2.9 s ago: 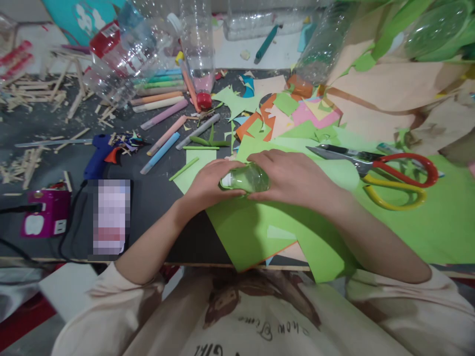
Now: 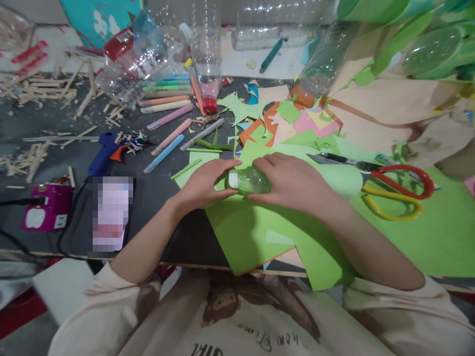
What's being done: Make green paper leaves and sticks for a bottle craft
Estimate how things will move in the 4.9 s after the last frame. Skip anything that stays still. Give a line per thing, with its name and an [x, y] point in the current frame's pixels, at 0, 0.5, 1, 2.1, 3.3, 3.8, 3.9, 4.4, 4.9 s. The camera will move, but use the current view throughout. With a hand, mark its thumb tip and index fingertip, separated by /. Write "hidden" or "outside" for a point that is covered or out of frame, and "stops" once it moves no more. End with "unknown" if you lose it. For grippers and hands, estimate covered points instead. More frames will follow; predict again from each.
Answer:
left hand: [237, 191]/[240, 164] [239, 191]/[242, 163] [239, 191]/[242, 163] [240, 194]/[238, 169] [230, 175]/[231, 174] [230, 174]/[233, 176] [229, 175]/[233, 176] [228, 175]/[232, 177] [227, 180]/[230, 175]

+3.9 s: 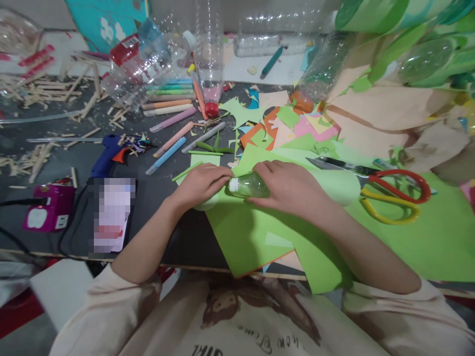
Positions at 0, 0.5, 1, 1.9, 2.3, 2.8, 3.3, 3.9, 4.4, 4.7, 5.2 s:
small green paper piece: [240, 197] [240, 197] [240, 197] [243, 193] [242, 194] [241, 191] [244, 187] [242, 183] stops
left hand: [230, 177]/[233, 179] [229, 178]/[232, 180] [228, 183]/[231, 178] [235, 174]/[233, 177] [236, 175]/[230, 179] [229, 169]/[226, 172] [240, 183]/[228, 182] [231, 179]/[228, 181] [228, 177]/[227, 183] [228, 176]/[227, 184] [233, 176]/[227, 183]
right hand: [249, 197]/[256, 179] [249, 198]/[256, 179] [249, 198]/[256, 179] [251, 197]/[260, 173] [252, 197]/[260, 173] [252, 193]/[261, 169] [249, 188]/[259, 170] stops

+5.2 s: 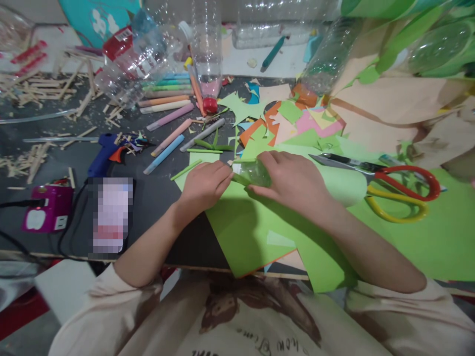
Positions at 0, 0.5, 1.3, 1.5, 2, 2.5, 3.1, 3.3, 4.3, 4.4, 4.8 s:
clear bottle wrapped in pale green paper: [301, 178] [301, 176] [301, 184] [300, 184] [302, 183] [303, 185] [299, 184] [298, 185] [296, 185] stops
small green paper piece: [241, 179] [242, 179] [240, 183] [240, 183] [241, 181] [240, 185] [238, 186] stops
left hand: [233, 174]/[227, 181] [234, 177]/[228, 178] [229, 174]/[230, 181] [229, 174]/[228, 184] [228, 175]/[229, 178] [237, 168]/[226, 172] [237, 171]/[224, 173] stops
right hand: [250, 185]/[260, 168] [251, 183]/[262, 165] [249, 183]/[263, 167] [250, 185]/[263, 167] [250, 184]/[264, 166] [253, 186]/[259, 172] [251, 187]/[256, 173] [250, 187]/[255, 172] [245, 189]/[255, 174] stops

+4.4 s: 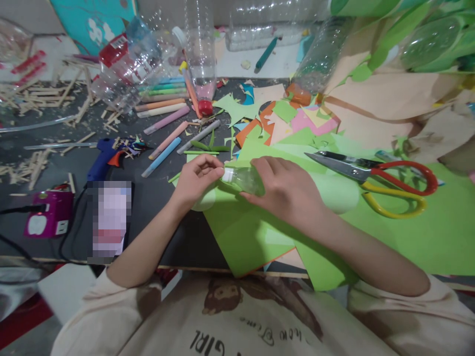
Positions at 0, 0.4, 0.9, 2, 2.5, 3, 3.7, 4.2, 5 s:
left hand: [232, 171]/[218, 172] [232, 173]/[218, 173] [227, 179]/[217, 175] [234, 172]/[220, 180] [231, 169]/[220, 183] [223, 182]/[223, 185] [229, 177]/[221, 171] [226, 176]/[237, 160] [231, 174]/[235, 163]

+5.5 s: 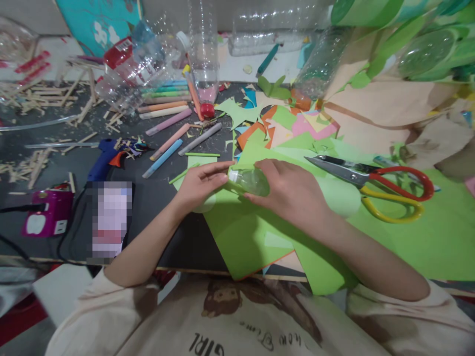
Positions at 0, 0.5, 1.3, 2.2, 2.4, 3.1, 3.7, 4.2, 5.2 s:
clear bottle wrapped in pale green paper: [294, 188] [290, 192] [287, 195] [312, 171] [323, 140] [315, 126] stops
small green paper piece: [236, 189] [232, 195] [237, 175] [222, 154] [231, 157] [245, 173] [245, 173] hidden hidden
black pen: [347, 164] [347, 164] [347, 164] hidden hidden [340, 161] [364, 159] [298, 186] [289, 192]
left hand: [234, 176]/[235, 166] [216, 166]/[238, 170] [230, 167]/[239, 159] [229, 170]/[215, 156] [231, 171]/[212, 160] [239, 188]/[247, 171] [243, 195]/[250, 177] [243, 200]/[249, 172] [242, 201]/[247, 172]
right hand: [246, 191]/[254, 175] [241, 198]/[250, 181] [244, 197]/[245, 182] [256, 184]/[270, 145] [272, 157]/[288, 123] [340, 164]/[334, 158] [345, 157]/[346, 155] [268, 171]/[272, 169] [254, 188]/[254, 191]

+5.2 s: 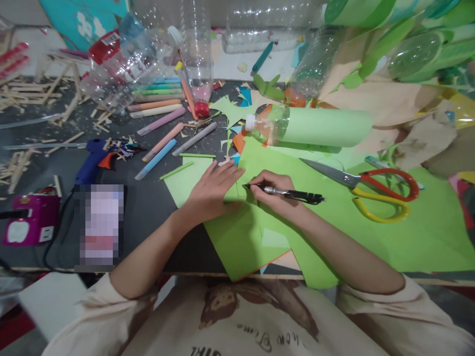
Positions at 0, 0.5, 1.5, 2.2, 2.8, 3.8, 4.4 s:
black pen: [286, 193] [285, 192] [284, 188] [286, 190] [298, 187] [299, 179] [298, 180]
right hand: [251, 188]/[251, 192] [249, 189]/[247, 193] [251, 195]/[250, 199] [253, 186]/[254, 191] [261, 183]/[264, 189] stops

